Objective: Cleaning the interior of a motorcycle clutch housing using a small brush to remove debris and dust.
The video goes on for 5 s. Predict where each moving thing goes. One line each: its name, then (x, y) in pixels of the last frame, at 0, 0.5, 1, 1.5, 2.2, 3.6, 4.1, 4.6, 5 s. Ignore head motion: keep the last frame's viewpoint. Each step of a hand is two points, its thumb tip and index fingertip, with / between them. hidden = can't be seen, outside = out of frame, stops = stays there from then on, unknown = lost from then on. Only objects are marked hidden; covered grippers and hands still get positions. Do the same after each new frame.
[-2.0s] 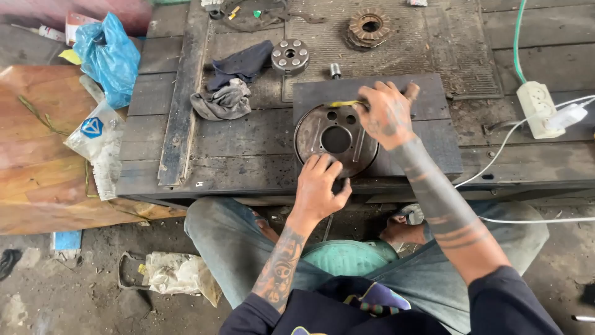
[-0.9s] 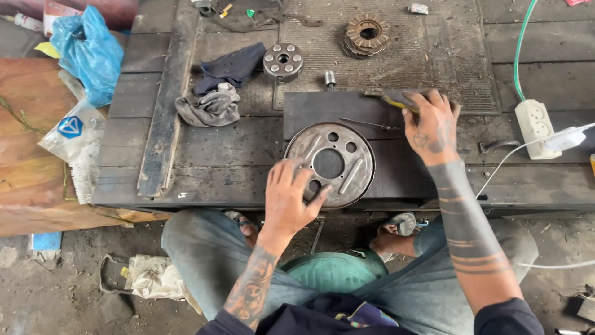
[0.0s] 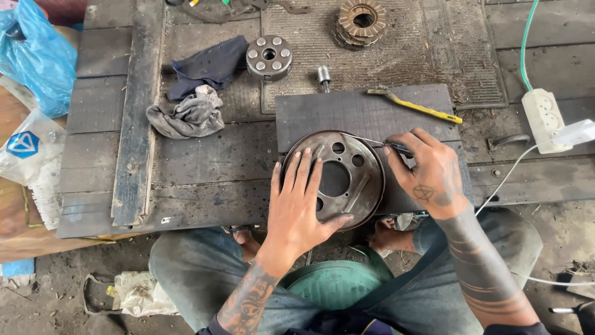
black-handled screwdriver: (385, 144) (358, 136) (368, 131) (369, 130) (360, 133) (370, 125) (369, 128) (364, 129) (357, 131)
right hand: (388, 149)/(389, 142) (361, 139)/(359, 130) (369, 131)/(367, 126) (368, 128)/(368, 125) (360, 132)/(359, 128) (371, 127)/(374, 120) (367, 133)/(372, 125) (361, 130)/(367, 125) (355, 135)/(360, 129)

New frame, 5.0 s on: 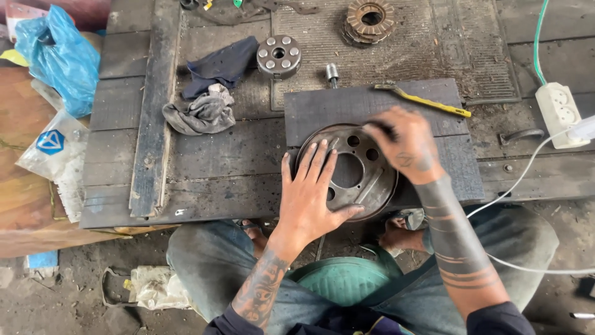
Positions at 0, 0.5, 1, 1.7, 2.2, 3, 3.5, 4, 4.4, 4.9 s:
black-handled screwdriver: (365, 125) (377, 119) (369, 114) (343, 125) (343, 125) (340, 131) (333, 132) (336, 129) (348, 113) (342, 117)
left hand: (361, 211)/(335, 153) (377, 223)/(363, 175) (368, 215)/(365, 178) (349, 226)/(365, 191) (374, 224)/(363, 197) (365, 226)/(357, 202) (369, 228)/(371, 196) (365, 221)/(370, 202) (360, 227)/(366, 203) (370, 225)/(365, 204)
right hand: (363, 128)/(368, 122) (375, 120)/(375, 118) (372, 114)/(372, 112) (345, 127)/(345, 123) (347, 132)/(346, 124) (342, 136)/(342, 130) (334, 142)/(333, 137) (339, 131)/(332, 129) (352, 114)/(351, 107) (345, 117)/(341, 110)

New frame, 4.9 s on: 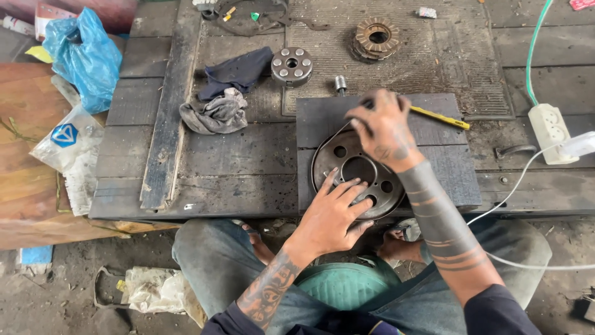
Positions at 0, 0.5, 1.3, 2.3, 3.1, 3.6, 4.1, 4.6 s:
round metal clutch housing: (358, 174) (357, 176) (355, 177) (361, 172) (361, 176) (361, 174) (304, 139) (249, 139)
black-handled screwdriver: (350, 123) (342, 129) (340, 132) (344, 130) (340, 134) (379, 114) (433, 98) (420, 102)
left hand: (374, 223)/(370, 203) (372, 226)/(365, 206) (370, 230)/(362, 207) (367, 221)/(360, 208) (364, 223)/(358, 208) (369, 219)/(380, 186) (298, 165)/(285, 149) (236, 175)/(222, 150)
right hand: (353, 123)/(349, 116) (344, 131)/(339, 126) (340, 135)/(336, 129) (344, 128)/(343, 124) (342, 141)/(337, 137) (370, 114)/(368, 110) (426, 94)/(427, 88) (413, 99)/(410, 94)

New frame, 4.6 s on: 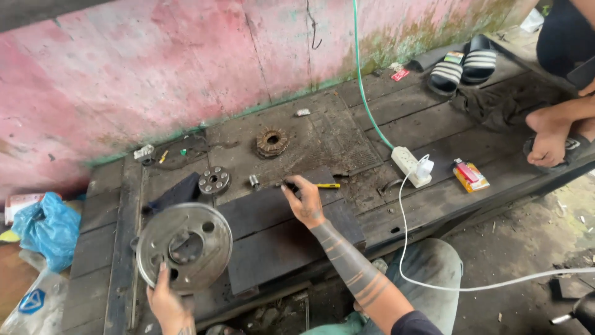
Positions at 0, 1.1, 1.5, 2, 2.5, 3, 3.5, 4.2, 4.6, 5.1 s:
round metal clutch housing: (185, 248) (200, 233) (204, 235) (229, 237) (258, 233) (270, 234) (272, 235) (272, 234) (273, 236) (277, 237)
black-handled screwdriver: (289, 185) (304, 178) (295, 184) (324, 242) (340, 280) (314, 231) (310, 227) (285, 203) (284, 201) (336, 197)
left hand: (179, 281)/(163, 264) (177, 247)/(168, 246) (171, 255)/(168, 250) (250, 271)/(245, 236) (288, 260)/(288, 234) (293, 256)/(282, 219) (294, 259)/(281, 218) (291, 261)/(283, 219) (292, 262)/(283, 221) (251, 236)/(236, 227)
right hand: (282, 186)/(282, 182) (302, 176)/(294, 171) (293, 182)/(287, 176) (324, 244)/(317, 228) (343, 292)/(339, 275) (314, 234)/(310, 224) (312, 229)/(310, 224) (285, 202)/(285, 192) (285, 202)/(286, 202) (338, 203)/(333, 194)

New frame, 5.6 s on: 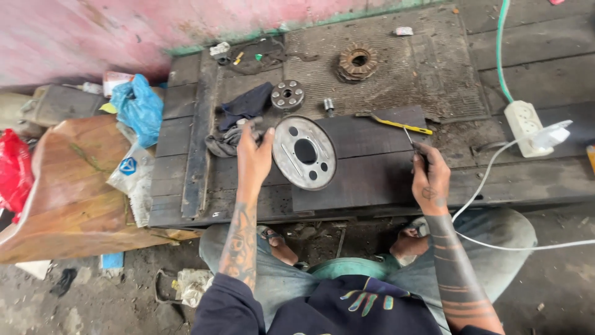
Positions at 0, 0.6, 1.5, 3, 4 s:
round metal clutch housing: (304, 153) (290, 124) (330, 156) (340, 162) (331, 153)
black-handled screwdriver: (415, 147) (410, 147) (412, 147) (382, 145) (405, 162)
left hand: (273, 129)/(261, 119) (307, 151)/(321, 139) (306, 157)/(295, 143) (356, 190)/(337, 151) (345, 170)/(329, 147)
right hand: (420, 156)/(417, 144) (415, 152)/(411, 142) (411, 156)/(411, 142) (387, 146)/(382, 139) (403, 169)/(404, 152)

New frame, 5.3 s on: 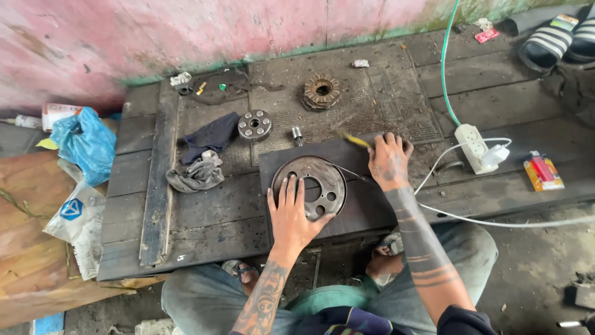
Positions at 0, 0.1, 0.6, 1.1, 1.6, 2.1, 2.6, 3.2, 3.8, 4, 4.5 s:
small yellow-handled wire brush: (367, 145) (371, 145) (341, 187) (350, 179) (344, 174) (331, 167) (352, 193) (380, 174) (367, 168) (367, 169) (374, 167)
left hand: (334, 215)/(302, 180) (333, 217)/(302, 180) (331, 218)/(300, 178) (331, 216)/(299, 178) (332, 217)/(300, 178) (331, 214)/(301, 179) (331, 218)/(300, 178) (304, 230)/(290, 198) (309, 229)/(306, 209) (311, 225)/(310, 205) (303, 207)/(284, 174)
right hand: (372, 146)/(376, 145) (378, 151)/(380, 155) (351, 202)/(340, 192) (357, 179)/(350, 171) (352, 175)/(340, 174) (337, 171)/(328, 164) (367, 204)/(349, 188) (380, 192)/(386, 181) (368, 181)/(381, 187) (368, 180)/(380, 186) (371, 179)/(381, 177)

